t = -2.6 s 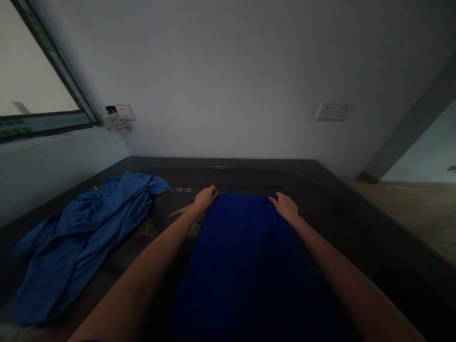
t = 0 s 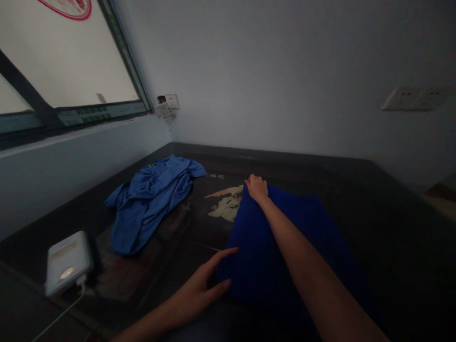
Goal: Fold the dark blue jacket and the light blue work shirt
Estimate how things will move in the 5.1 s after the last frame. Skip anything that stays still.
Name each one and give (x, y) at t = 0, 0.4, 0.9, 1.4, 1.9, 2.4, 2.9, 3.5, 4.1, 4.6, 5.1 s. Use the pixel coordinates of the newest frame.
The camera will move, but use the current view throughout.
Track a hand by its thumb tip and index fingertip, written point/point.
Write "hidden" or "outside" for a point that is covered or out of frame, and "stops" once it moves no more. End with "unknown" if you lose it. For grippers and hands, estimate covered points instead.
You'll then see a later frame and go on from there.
left hand: (232, 282)/(238, 250) (222, 288)/(231, 272) (219, 282)/(223, 262) (216, 288)/(218, 262) (212, 286)/(217, 269) (252, 265)/(265, 252) (250, 276)/(266, 255) (246, 260)/(258, 250) (289, 325)/(320, 311) (293, 287)/(317, 280) (292, 286)/(317, 277)
right hand: (246, 180)/(250, 180) (246, 179)/(250, 183) (245, 177)/(247, 180) (245, 178)/(248, 180) (243, 180)/(247, 181) (241, 181)/(242, 177) (240, 187)/(241, 181) (323, 220)/(314, 217) outside outside (380, 323)/(381, 314)

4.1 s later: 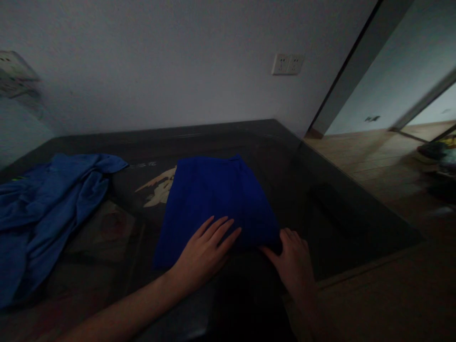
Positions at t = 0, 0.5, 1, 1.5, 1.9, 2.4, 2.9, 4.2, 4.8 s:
left hand: (224, 252)/(240, 231) (220, 226)/(236, 212) (219, 225)/(235, 211) (221, 232)/(240, 219) (226, 237)/(244, 227) (224, 244)/(244, 232) (227, 249)/(250, 234) (248, 172)/(248, 164) (248, 173)/(249, 164)
right hand: (261, 240)/(272, 241) (288, 218)/(287, 222) (271, 217)/(271, 212) (281, 216)/(280, 222) (275, 229)/(287, 227) (289, 230)/(292, 242) (283, 232)/(289, 234) (277, 229)/(277, 218) (287, 230)/(280, 221)

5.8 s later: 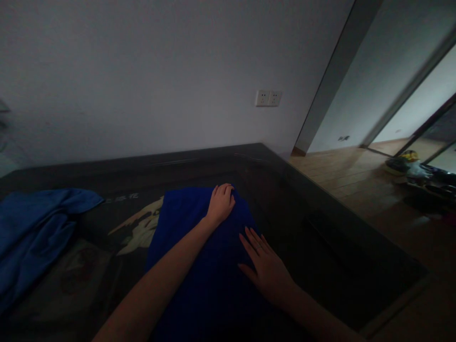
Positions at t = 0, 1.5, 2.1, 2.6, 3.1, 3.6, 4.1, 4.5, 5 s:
dark blue jacket: (207, 242) (207, 246) (207, 248) (207, 248) (206, 250) (206, 250) (221, 232) (253, 197) (279, 187)
left hand: (233, 197)/(235, 190) (176, 289)/(199, 263) (174, 284)/(191, 262) (141, 233)/(148, 220) (164, 212)/(166, 213) (168, 215)/(173, 207) (184, 203)/(183, 195) (217, 182)/(214, 176) (243, 172)/(240, 166)
right hand: (239, 266)/(239, 237) (226, 253)/(222, 227) (231, 254)/(225, 232) (309, 262)/(291, 242) (282, 262)/(269, 251) (264, 251)/(251, 247) (272, 239)/(259, 222) (292, 195)/(283, 187) unknown

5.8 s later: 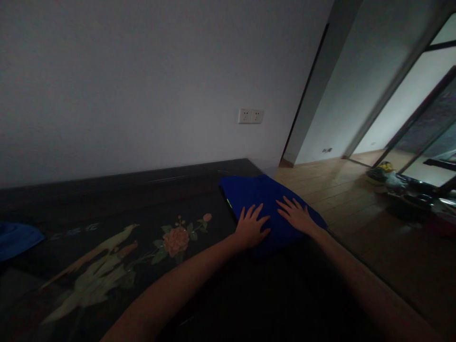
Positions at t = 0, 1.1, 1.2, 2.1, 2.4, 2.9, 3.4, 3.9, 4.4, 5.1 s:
light blue work shirt: (14, 239) (14, 239) (14, 239) outside outside outside outside (127, 305) outside (124, 331)
left hand: (270, 228)/(270, 216) (182, 276)/(196, 267) (151, 297)/(168, 285) outside outside outside outside outside/(122, 312) (46, 335)/(83, 292) (78, 337)/(101, 311)
right hand: (279, 211)/(277, 201) (216, 267)/(203, 264) (201, 285)/(189, 283) outside outside outside (46, 316)/(38, 320) (181, 310)/(161, 320) (157, 303)/(146, 291) (188, 263)/(185, 255)

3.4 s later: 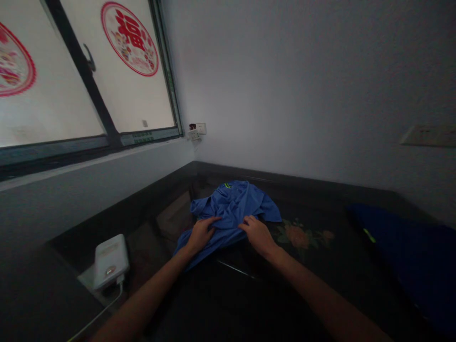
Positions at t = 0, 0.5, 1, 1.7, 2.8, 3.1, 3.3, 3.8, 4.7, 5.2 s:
light blue work shirt: (232, 214) (300, 253) (326, 268) (302, 262) (311, 262) (307, 263) (294, 270) (285, 240) (269, 256) (274, 269)
left hand: (214, 228)/(222, 218) (263, 266)/(280, 255) (275, 235)/(281, 227) (265, 249)/(270, 245) (280, 245)/(284, 230) (291, 266)/(303, 239) (295, 264)/(303, 257) (223, 173)/(221, 170) (253, 232)/(262, 221) unknown
right hand: (244, 228)/(239, 228) (326, 290)/(305, 283) (343, 264)/(326, 251) (331, 259)/(324, 251) (353, 267)/(331, 252) (363, 241)/(352, 237) (352, 257)/(355, 257) (340, 248)/(343, 252) (327, 258)/(312, 232) (438, 332)/(411, 309)

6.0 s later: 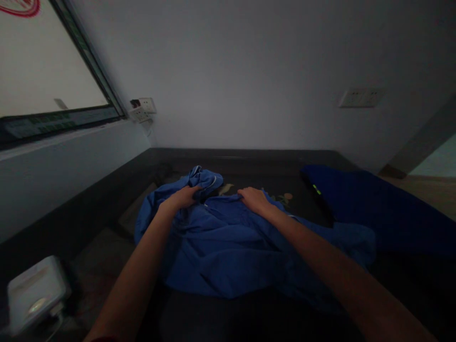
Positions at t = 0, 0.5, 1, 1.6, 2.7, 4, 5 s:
light blue work shirt: (232, 242) (244, 236) (245, 236) (246, 246) (241, 254) (244, 249) (247, 240)
left hand: (195, 201)/(203, 189) (201, 195)/(204, 186) (212, 205)/(214, 192) (226, 205)/(227, 193) (213, 197)/(219, 191) (215, 207)/(219, 195) (214, 177)/(216, 175)
right hand: (241, 198)/(238, 196) (309, 173)/(311, 172) (304, 189)/(301, 180) (274, 288)/(261, 252) (275, 196)/(274, 188) (271, 211)/(273, 198) (276, 193)/(276, 188)

